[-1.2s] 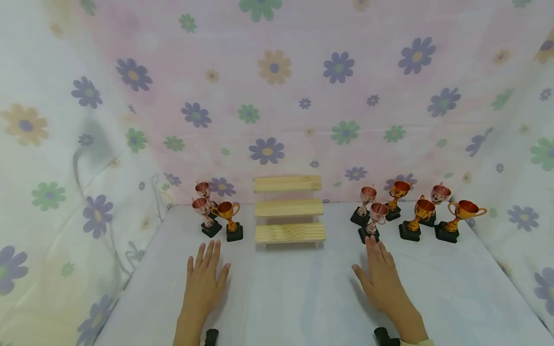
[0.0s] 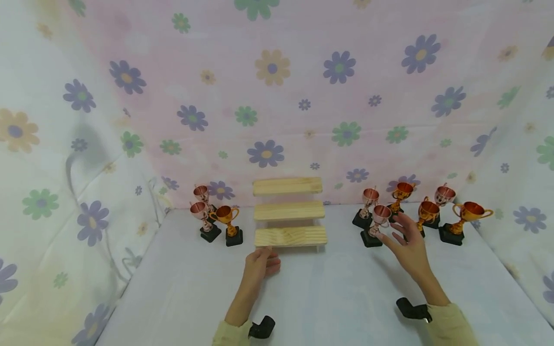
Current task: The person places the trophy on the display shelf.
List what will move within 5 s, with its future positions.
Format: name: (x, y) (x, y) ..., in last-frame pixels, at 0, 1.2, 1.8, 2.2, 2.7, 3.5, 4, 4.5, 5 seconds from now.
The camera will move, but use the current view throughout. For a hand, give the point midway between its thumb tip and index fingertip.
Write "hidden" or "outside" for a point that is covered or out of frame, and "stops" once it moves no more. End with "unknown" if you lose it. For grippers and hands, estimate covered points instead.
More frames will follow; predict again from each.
rose-gold trophy with black base: (376, 225) (374, 227) (369, 227) (357, 224) (331, 214) (278, 169) (268, 169) (263, 169) (259, 167)
left hand: (267, 249) (253, 244) stops
right hand: (384, 222) (370, 217) (366, 217) (354, 213) (330, 203) (277, 156) (262, 155) (258, 155) (252, 154)

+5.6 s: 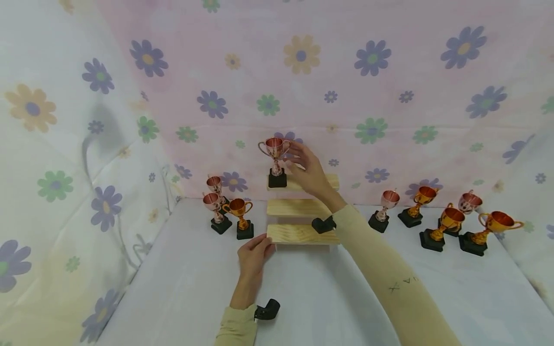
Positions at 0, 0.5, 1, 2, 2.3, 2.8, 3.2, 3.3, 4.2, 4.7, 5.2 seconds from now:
rose-gold trophy with black base: (384, 210) (384, 210) (384, 210) (370, 217) (358, 215) (335, 185) (318, 164) (314, 159) (304, 160) stops
right hand: (284, 152) (385, 170) (386, 194) (358, 206) (349, 206) (330, 177) (315, 156) (309, 152) (298, 148) stops

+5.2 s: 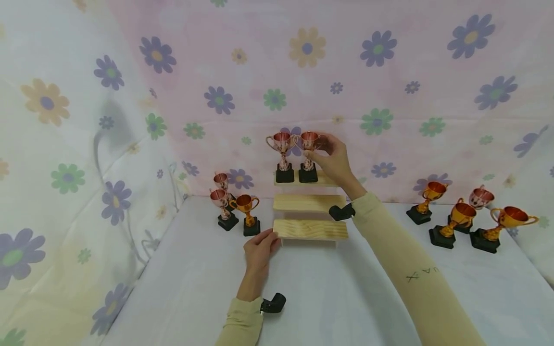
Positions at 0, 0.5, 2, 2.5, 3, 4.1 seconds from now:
right hand: (302, 143) (348, 139) (450, 197) (450, 198) (451, 200) (447, 208)

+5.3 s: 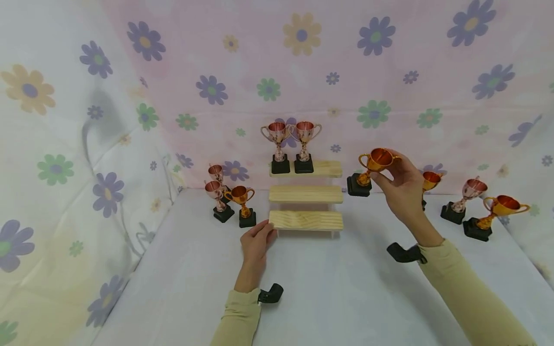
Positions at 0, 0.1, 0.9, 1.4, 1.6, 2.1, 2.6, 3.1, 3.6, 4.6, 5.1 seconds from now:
gold trophy with black base: (370, 172) (359, 160) (333, 147) stops
gold trophy with black base: (428, 186) (428, 186) (428, 186) (428, 186) (428, 186) (428, 186) (428, 186) (428, 186) (428, 186) (421, 192) (418, 195)
right hand: (370, 163) (359, 151) (330, 135) (326, 136) (326, 137) (351, 130) (416, 133) (427, 159) (420, 168) (421, 171) (411, 180)

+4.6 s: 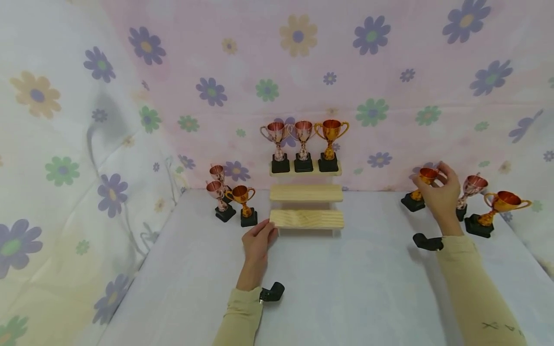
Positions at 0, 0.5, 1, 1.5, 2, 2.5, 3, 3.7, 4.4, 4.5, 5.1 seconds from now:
gold trophy with black base: (420, 189) (417, 192) (392, 193) (349, 181) (313, 175) (289, 177) (277, 175) stops
right hand: (422, 168) (411, 177) (389, 184) (343, 170) (304, 161) (278, 162) (266, 160) (265, 165) (292, 163) (302, 163) (480, 185)

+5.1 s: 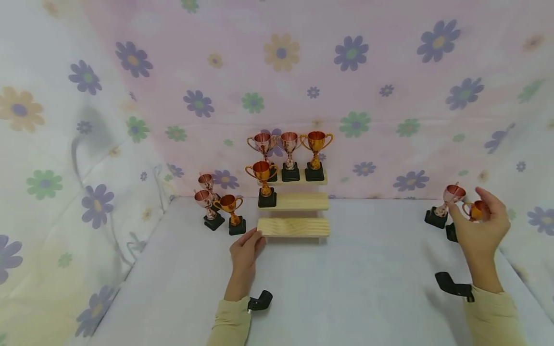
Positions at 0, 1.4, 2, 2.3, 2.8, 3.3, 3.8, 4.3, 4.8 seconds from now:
gold trophy with black base: (467, 220) (472, 229) (452, 239) (407, 244) (348, 240) (306, 202) (291, 186) stops
right hand: (457, 195) (468, 219) (446, 230) (402, 238) (345, 232) (306, 192) (287, 176) (283, 178) (283, 180)

